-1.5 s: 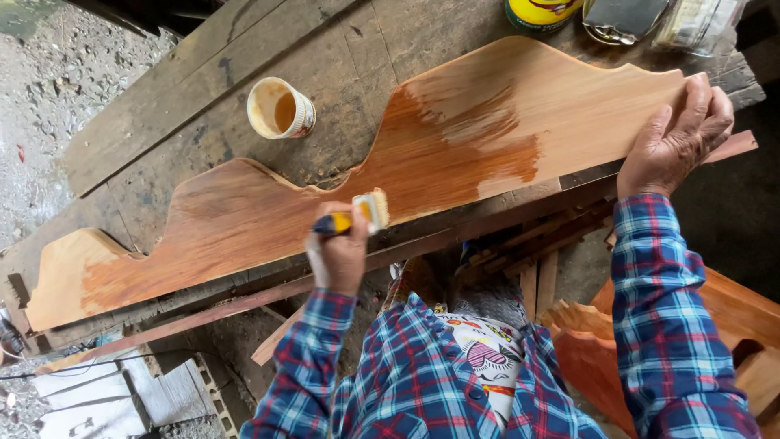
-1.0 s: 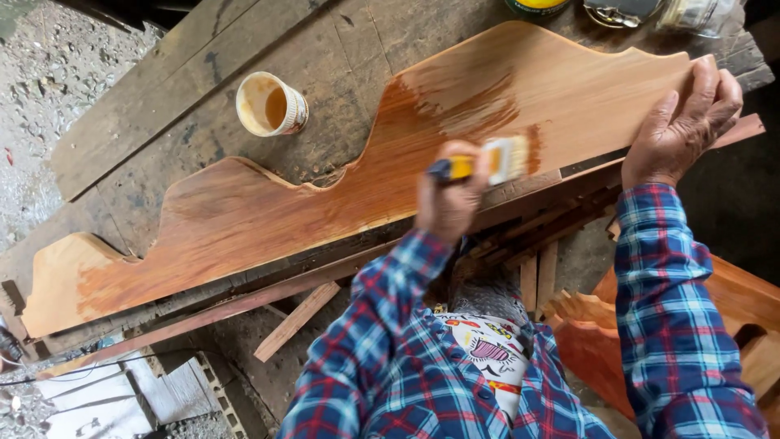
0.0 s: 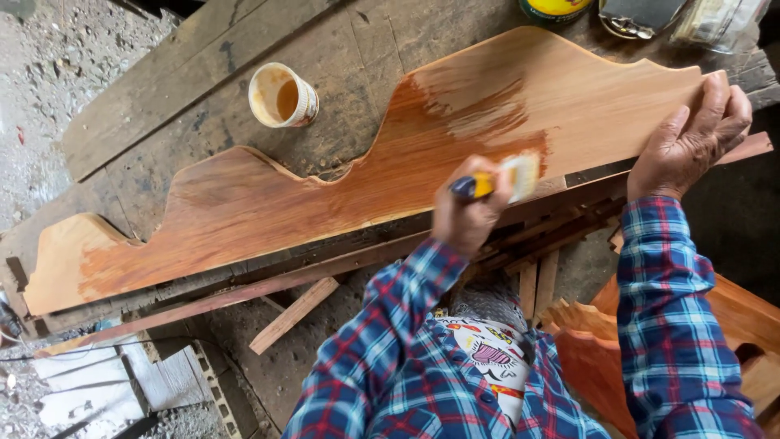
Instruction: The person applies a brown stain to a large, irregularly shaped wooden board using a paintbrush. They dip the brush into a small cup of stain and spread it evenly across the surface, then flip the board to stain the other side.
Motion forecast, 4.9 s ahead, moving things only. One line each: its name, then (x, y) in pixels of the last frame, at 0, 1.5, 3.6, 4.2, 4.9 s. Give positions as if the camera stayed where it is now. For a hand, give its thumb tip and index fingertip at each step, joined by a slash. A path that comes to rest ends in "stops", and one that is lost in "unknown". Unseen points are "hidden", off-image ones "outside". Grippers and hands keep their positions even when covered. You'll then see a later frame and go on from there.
paintbrush with yellow and dark blue handle: (495, 182) (350, 155) (282, 227) (386, 213) (187, 295)
left hand: (509, 175)/(499, 184) (350, 142)/(349, 151) (281, 218)/(284, 221) (388, 206)/(388, 211) (177, 294)/(184, 292)

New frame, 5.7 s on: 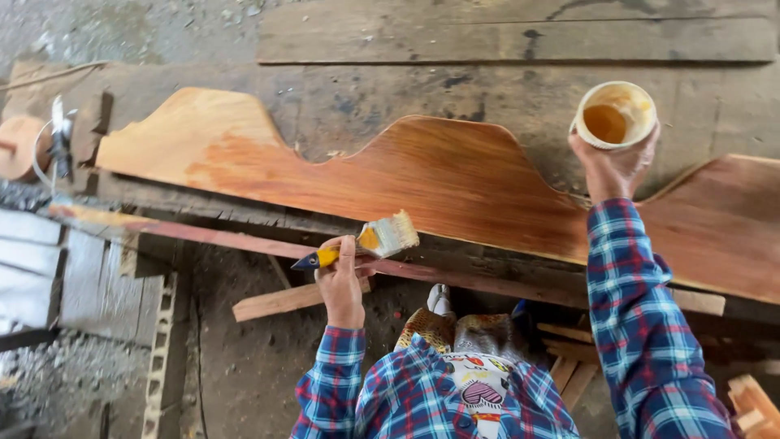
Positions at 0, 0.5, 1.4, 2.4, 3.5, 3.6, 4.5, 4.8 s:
paintbrush with yellow and dark blue handle: (357, 245) (508, 218) (605, 325) (601, 339) (582, 328) (587, 336) (562, 352) (559, 318)
small white cup of stain: (614, 117) (615, 250) (605, 335) (589, 335) (607, 354) (601, 349) (542, 313) (572, 333)
left hand: (346, 239)/(352, 239) (513, 210)/(513, 208) (623, 329)/(618, 328) (601, 356)/(605, 344) (602, 325)/(600, 325) (610, 337)/(606, 333) (548, 345)/(575, 344) (576, 341)/(578, 326)
right hand: (571, 128)/(637, 109) (557, 251)/(648, 231) (558, 326)/(631, 319) (554, 336)/(619, 327) (546, 328)/(630, 338) (550, 329)/(629, 340) (510, 330)/(572, 312) (530, 324)/(598, 319)

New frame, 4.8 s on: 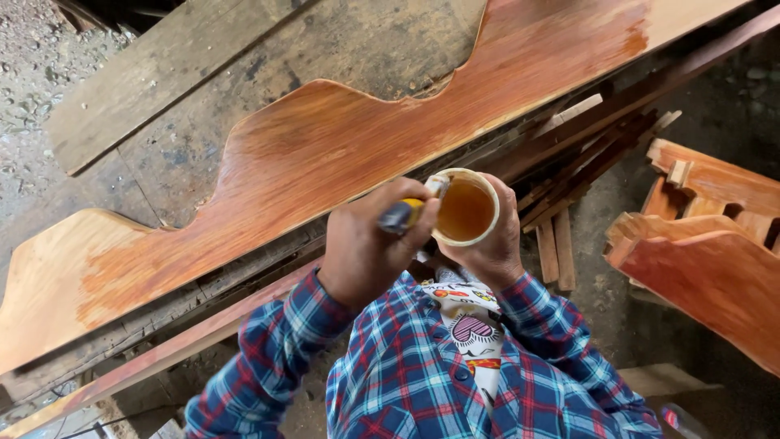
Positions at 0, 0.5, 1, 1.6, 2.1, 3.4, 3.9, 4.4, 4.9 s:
paintbrush with yellow and dark blue handle: (417, 205) (438, 196) (462, 162) (374, 114) (344, 165) (607, 3) outside outside outside
small white cup of stain: (462, 207) (475, 168) (486, 123) (424, 50) outside (392, 2) stops
left hand: (440, 213)/(435, 199) (447, 198)/(443, 191) (458, 170)/(453, 162) (353, 135)/(362, 131) (324, 187)/(331, 183) outside outside outside outside
right hand: (438, 226)/(474, 182) (461, 196)/(491, 137) (469, 161)/(501, 86) (427, 95)/(429, 13) (377, 44)/outside outside outside outside (758, 0)/outside

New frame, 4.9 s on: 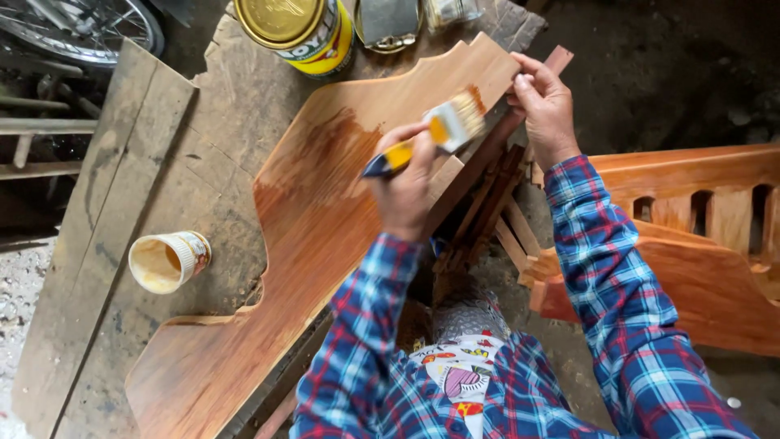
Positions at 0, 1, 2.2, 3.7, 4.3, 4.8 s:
paintbrush with yellow and dark blue handle: (423, 138) (410, 182) (302, 256) (360, 141) (367, 122) (276, 204)
left hand: (427, 136)/(427, 131) (413, 183)/(410, 173) (302, 252)/(302, 245) (353, 140)/(353, 134) (363, 121)/(362, 113) (276, 199)/(273, 194)

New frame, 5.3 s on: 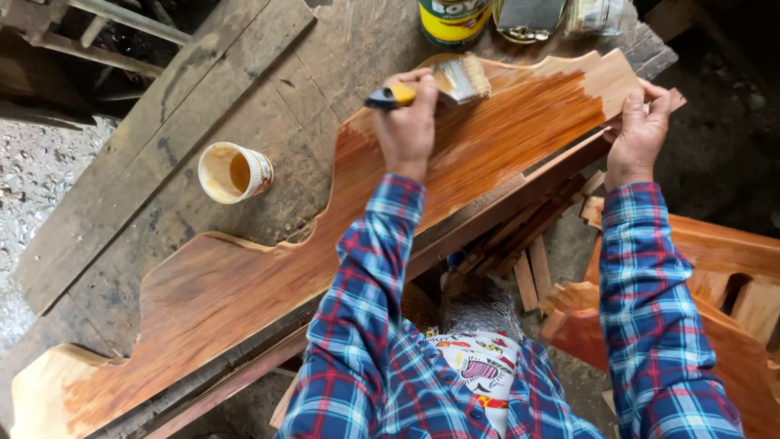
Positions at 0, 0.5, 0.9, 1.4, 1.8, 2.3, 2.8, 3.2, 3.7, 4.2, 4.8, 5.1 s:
paintbrush with yellow and dark blue handle: (427, 88) (345, 195) (523, 134) (423, 209) (416, 247) (360, 269) (354, 240) (476, 141) (349, 185) (490, 88) (535, 99) (541, 94)
left hand: (427, 80)/(427, 77) (351, 187)/(350, 186) (529, 132)/(527, 129) (425, 210)/(422, 204) (419, 250)/(417, 241) (359, 270)/(355, 264) (368, 216)/(367, 232) (488, 127)/(480, 139) (352, 175)/(351, 182) (486, 75)/(482, 84) (538, 91)/(529, 97) (548, 82)/(539, 92)

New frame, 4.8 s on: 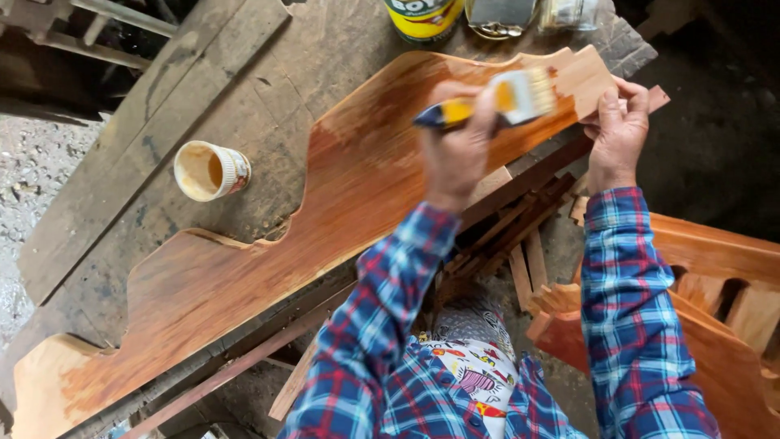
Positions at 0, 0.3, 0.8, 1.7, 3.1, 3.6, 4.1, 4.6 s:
paintbrush with yellow and dark blue handle: (486, 104) (498, 98) (444, 111) (362, 92) (243, 201) (291, 148) (394, 167) (348, 155)
left hand: (488, 96)/(482, 101) (503, 85)/(496, 95) (444, 101)/(439, 105) (357, 82)/(353, 87) (238, 192)/(239, 196) (288, 142)/(289, 148) (414, 167)/(392, 154) (352, 147)/(349, 152)

